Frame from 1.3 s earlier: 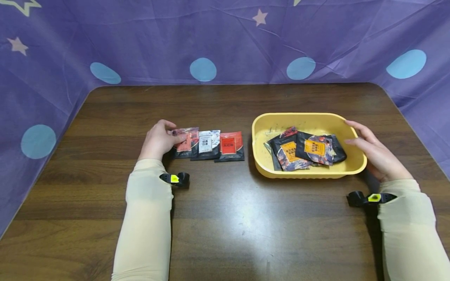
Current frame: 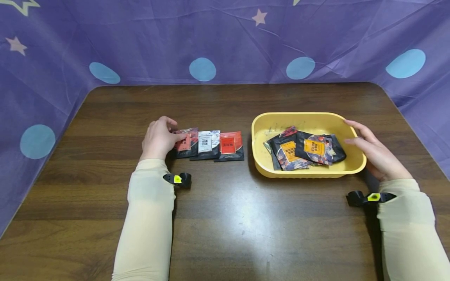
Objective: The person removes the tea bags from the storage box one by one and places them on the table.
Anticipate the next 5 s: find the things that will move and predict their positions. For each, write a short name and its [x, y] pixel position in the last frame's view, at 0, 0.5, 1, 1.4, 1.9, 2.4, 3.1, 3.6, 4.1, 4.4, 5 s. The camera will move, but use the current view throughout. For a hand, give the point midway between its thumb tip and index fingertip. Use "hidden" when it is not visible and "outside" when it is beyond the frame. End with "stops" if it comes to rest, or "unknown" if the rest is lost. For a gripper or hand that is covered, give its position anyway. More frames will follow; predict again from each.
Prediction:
left hand: [175, 129] [180, 123] [193, 116] [205, 114] [225, 117] [249, 128] [272, 144] [280, 151] [294, 146] [300, 142] [306, 140]

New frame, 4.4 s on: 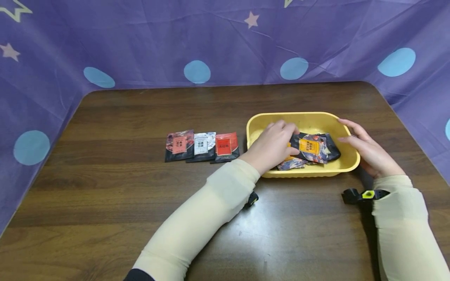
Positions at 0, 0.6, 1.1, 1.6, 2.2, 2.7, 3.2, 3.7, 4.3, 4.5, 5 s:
dark tea bag with orange label: [309, 147] [309, 147] [311, 147] [309, 151] [310, 153] [317, 145] [313, 124] [302, 117] [291, 126] [286, 128] [270, 133]
left hand: [294, 142] [301, 140] [303, 140] [302, 147] [303, 147] [308, 142] [303, 125] [297, 108] [279, 115] [275, 113] [260, 120]

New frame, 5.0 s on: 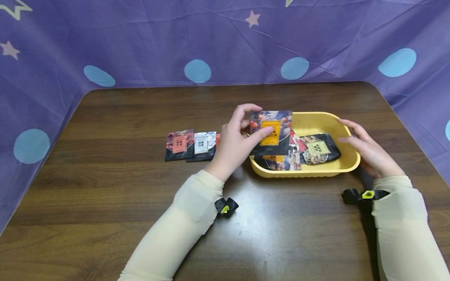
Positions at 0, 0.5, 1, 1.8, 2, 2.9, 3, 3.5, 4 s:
dark tea bag with orange label: [270, 133] [249, 141] [235, 142] [229, 164] [229, 167] stops
left hand: [261, 119] [240, 127] [225, 130] [221, 152] [223, 156] [219, 161] stops

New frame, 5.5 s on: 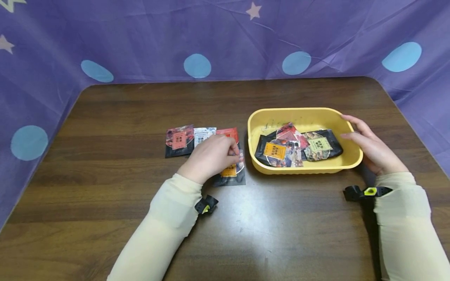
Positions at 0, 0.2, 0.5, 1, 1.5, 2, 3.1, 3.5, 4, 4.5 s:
dark tea bag with orange label: [275, 151] [275, 151] [275, 151] [275, 151] [283, 154] [284, 155] [285, 156] [288, 156] [286, 152] [290, 145]
left hand: [234, 158] [241, 151] [253, 143] [278, 149] [284, 153] [282, 153] [284, 152] [285, 151] [285, 142] [285, 135]

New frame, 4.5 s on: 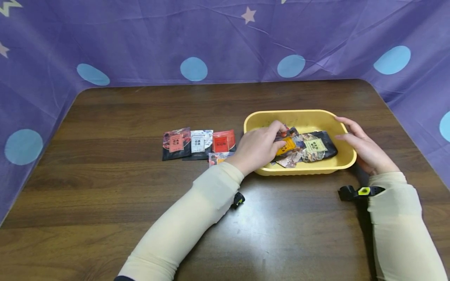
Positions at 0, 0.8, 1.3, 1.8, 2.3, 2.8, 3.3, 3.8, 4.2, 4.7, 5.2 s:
dark tea bag with orange label: [285, 146] [279, 130] [265, 129] [250, 124] [235, 124] [222, 130] [211, 143] [206, 154] [202, 162] [202, 166] [202, 168]
left hand: [281, 137] [268, 117] [252, 115] [238, 109] [223, 111] [210, 119] [198, 131] [194, 143] [192, 151] [191, 155] [191, 157]

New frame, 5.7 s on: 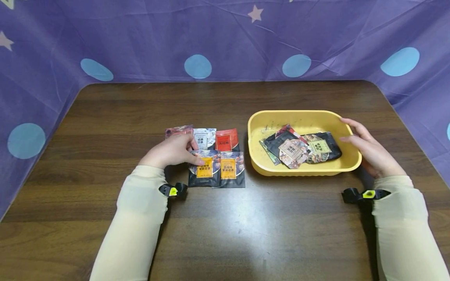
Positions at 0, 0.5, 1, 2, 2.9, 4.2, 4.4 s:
left hand: [194, 157] [194, 157] [194, 156] [195, 155] [202, 147] [245, 138] [259, 142]

